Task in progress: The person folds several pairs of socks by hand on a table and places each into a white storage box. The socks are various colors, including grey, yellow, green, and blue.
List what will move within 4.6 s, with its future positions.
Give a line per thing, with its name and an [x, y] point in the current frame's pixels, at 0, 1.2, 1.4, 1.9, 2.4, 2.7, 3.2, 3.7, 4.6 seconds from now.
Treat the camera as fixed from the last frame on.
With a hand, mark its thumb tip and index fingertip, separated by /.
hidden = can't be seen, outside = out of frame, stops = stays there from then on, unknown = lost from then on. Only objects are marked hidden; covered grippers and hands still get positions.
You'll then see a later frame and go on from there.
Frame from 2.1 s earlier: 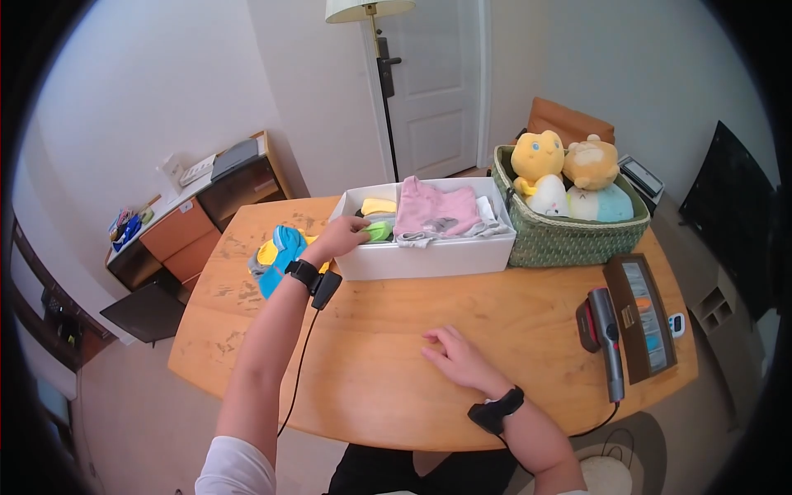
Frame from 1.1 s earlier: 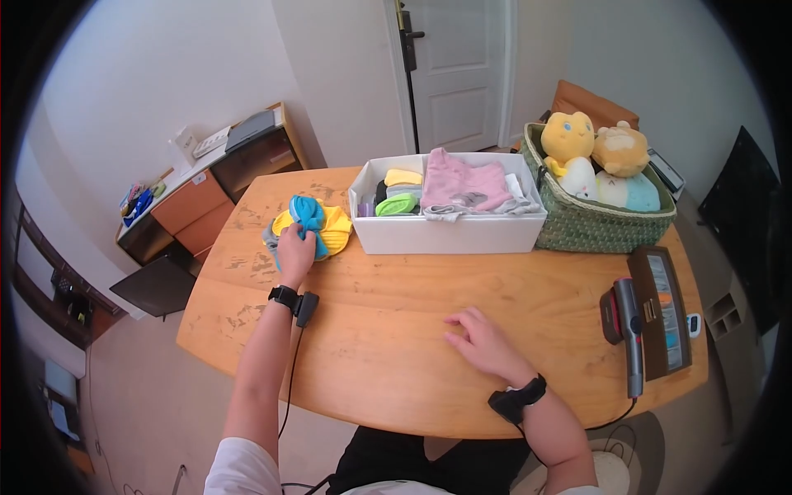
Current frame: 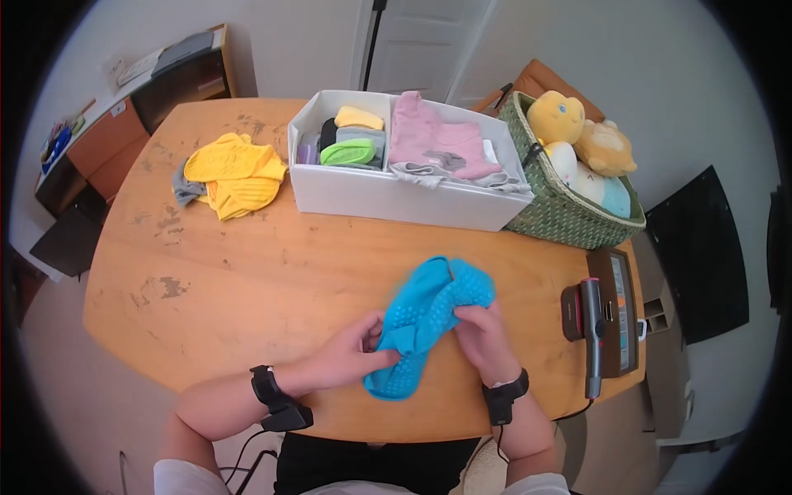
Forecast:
blue grip sock: [403, 340] [390, 358] [401, 354] [406, 331] [382, 347] [384, 345] [391, 330] [380, 351] [446, 356]
blue grip sock: [460, 287] [435, 315] [435, 317] [447, 318] [434, 323] [435, 321] [439, 320] [424, 335] [484, 293]
left hand: [396, 353]/[404, 324] [391, 335]/[386, 318] [382, 320]/[375, 298] [344, 272]/[364, 279] [312, 253]/[333, 266] [341, 264]/[355, 271] [319, 248]/[340, 253] [329, 269]/[344, 282] [401, 353]/[411, 320]
right hand: [455, 305]/[452, 275] [410, 344]/[406, 300] [416, 346]/[406, 305] [438, 334]/[424, 297] [420, 344]/[415, 308] [418, 341]/[414, 303] [425, 335]/[420, 300] [409, 361]/[404, 330] [460, 298]/[461, 282]

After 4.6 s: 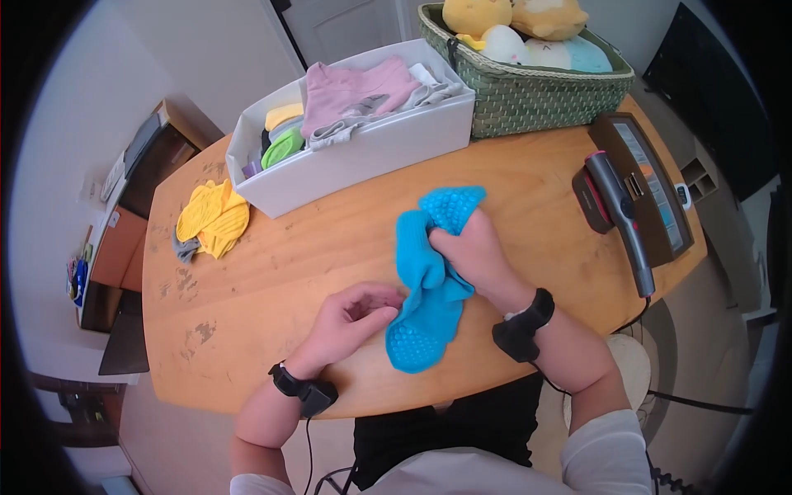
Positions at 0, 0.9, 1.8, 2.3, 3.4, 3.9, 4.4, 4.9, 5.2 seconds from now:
blue grip sock: [418, 303] [387, 296] [331, 279] [340, 277] [301, 258] stops
blue grip sock: [450, 218] [451, 250] [422, 254] [409, 257] [386, 272] [399, 284] [389, 290] [355, 315] [338, 305]
left hand: [388, 313]/[390, 275] [342, 302]/[344, 299] [336, 270]/[330, 247] [352, 282]/[339, 243] [361, 309]/[360, 308] [384, 340]/[384, 290] unknown
right hand: [429, 234]/[424, 216] [447, 225]/[436, 188] [420, 250]/[412, 202] [409, 253]/[404, 212] [399, 273]/[394, 213] [410, 240]/[412, 202] [403, 246]/[394, 229] [383, 325]/[389, 300] [376, 358]/[385, 332]

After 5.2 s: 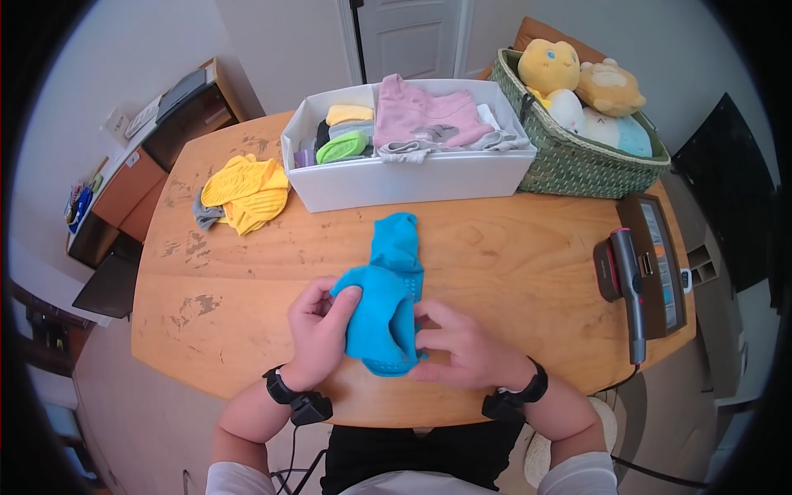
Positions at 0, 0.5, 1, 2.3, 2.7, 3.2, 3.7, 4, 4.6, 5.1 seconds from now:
blue grip sock: [396, 250] [396, 250] [396, 250] [399, 288] [435, 337] [442, 337] [445, 334] [445, 333] [440, 306] [440, 304]
blue grip sock: [377, 317] [393, 309] [405, 294] [402, 312] [433, 348] [436, 348] [438, 346] [438, 344] [432, 320] [432, 318]
left hand: [354, 292]/[354, 288] [383, 291]/[375, 257] [382, 292]/[365, 254] [400, 314]/[404, 301] [427, 363]/[432, 349] [428, 361]/[432, 352] [428, 362]/[432, 352] [428, 361]/[433, 351] [418, 342]/[423, 319] [420, 346]/[419, 318]
right hand: [407, 375]/[416, 352] [406, 348]/[409, 335] [411, 331]/[412, 302] [441, 284]/[446, 268] [460, 279]/[456, 252] [499, 265]/[484, 246] [480, 277]/[476, 274] [481, 253]/[471, 250] [470, 256]/[474, 245] [451, 297]/[447, 289]

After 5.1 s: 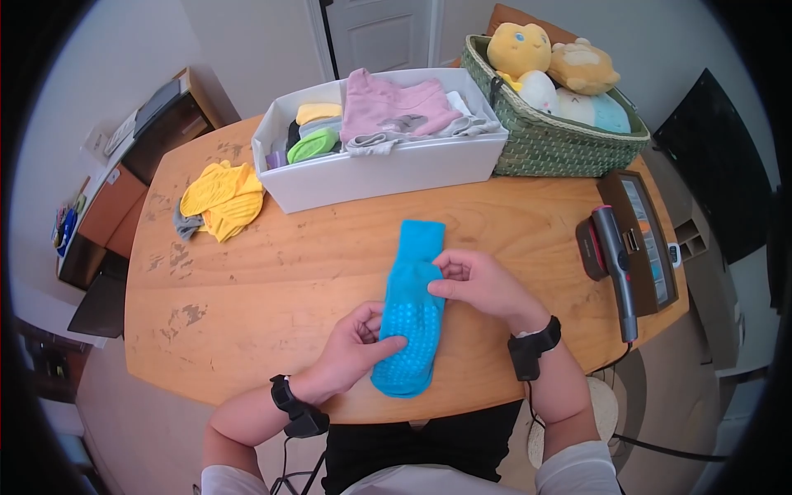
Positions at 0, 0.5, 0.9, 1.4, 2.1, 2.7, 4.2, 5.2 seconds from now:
blue grip sock: [413, 295] [412, 297] [412, 306] [410, 304] [414, 284] [421, 275] [423, 278] [401, 264]
blue grip sock: [412, 309] [411, 313] [408, 325] [407, 320] [410, 297] [417, 286] [423, 289] [401, 275]
left hand: [401, 339]/[399, 310] [390, 342]/[381, 300] [372, 351]/[390, 315] [371, 355]/[393, 346] [369, 337]/[384, 315] [379, 328]/[384, 316] [406, 379]/[410, 366] [389, 355]/[393, 343]
right hand: [429, 287]/[425, 279] [432, 270]/[429, 270] [426, 295]/[415, 267] [429, 300]/[409, 291] [436, 279]/[423, 268] [447, 264]/[435, 252] [434, 268]/[430, 250] [415, 291]/[402, 268]

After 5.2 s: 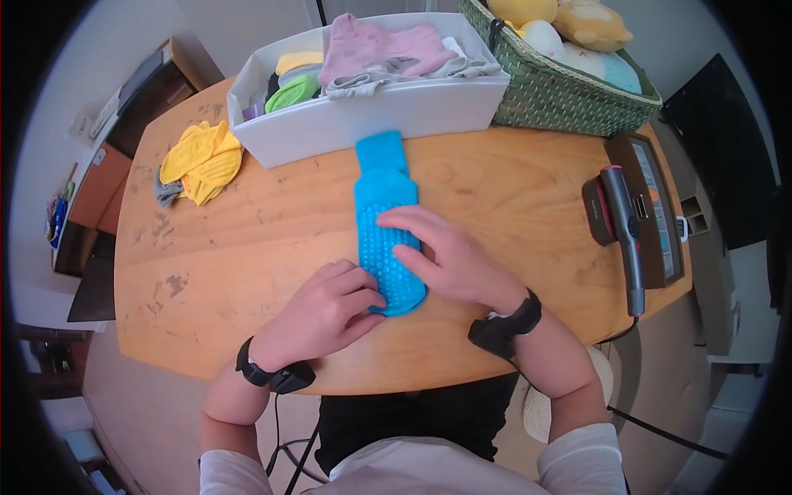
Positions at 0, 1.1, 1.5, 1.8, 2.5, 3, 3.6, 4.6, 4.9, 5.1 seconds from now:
blue grip sock: [387, 218] [387, 216] [386, 214] [387, 214] [383, 212] [384, 211] [364, 213] [374, 222] stops
blue grip sock: [387, 230] [388, 226] [387, 223] [387, 223] [384, 222] [384, 221] [368, 226] [376, 233] stops
left hand: [376, 321]/[380, 309] [380, 318]/[378, 303] [380, 308]/[379, 300] [377, 301]/[379, 293] [373, 302]/[371, 291] [376, 301]/[375, 290] [369, 295]/[370, 282] [376, 301]/[378, 282] [372, 295]/[374, 273] [374, 295]/[372, 269]
right hand: [403, 248]/[389, 223] [404, 304]/[405, 297] [405, 294]/[408, 294] [402, 292]/[407, 290] [401, 299]/[407, 291] [401, 294]/[406, 285] [396, 295]/[399, 282] [400, 291]/[397, 276] stops

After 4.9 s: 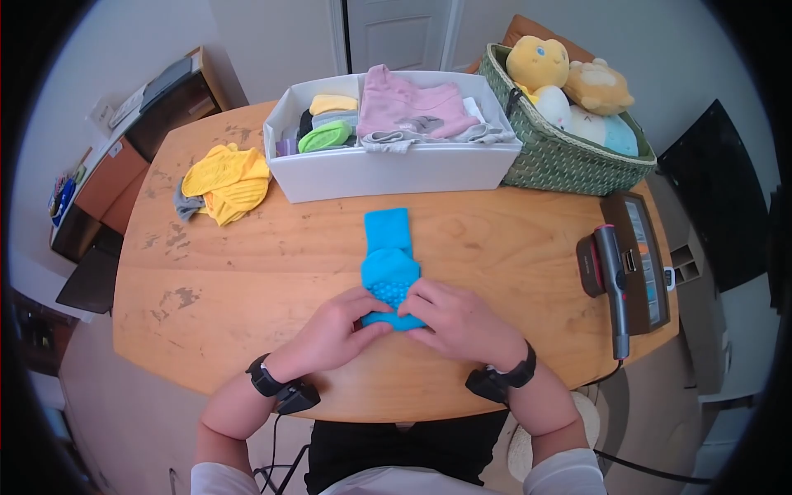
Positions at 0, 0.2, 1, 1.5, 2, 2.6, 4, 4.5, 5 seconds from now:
blue grip sock: [390, 267] [393, 269] [397, 283] [394, 289] [401, 294] [396, 311] [395, 352] [392, 344] [394, 303]
blue grip sock: [390, 277] [394, 279] [396, 293] [394, 299] [401, 304] [396, 311] [395, 352] [392, 344] [394, 303]
left hand: [386, 331]/[390, 312] [388, 331]/[389, 308] [391, 333]/[390, 306] [389, 336]/[388, 311] [391, 331]/[391, 304] [391, 334]/[383, 306] [386, 353]/[368, 338] [374, 351]/[363, 320] [379, 322]/[376, 283]
right hand: [411, 331]/[411, 314] [413, 329]/[415, 313] [413, 330]/[413, 311] [408, 335]/[410, 309] [412, 329]/[415, 306] [407, 331]/[408, 303] [403, 364]/[397, 336] [406, 356]/[402, 324] [422, 305]/[416, 290]

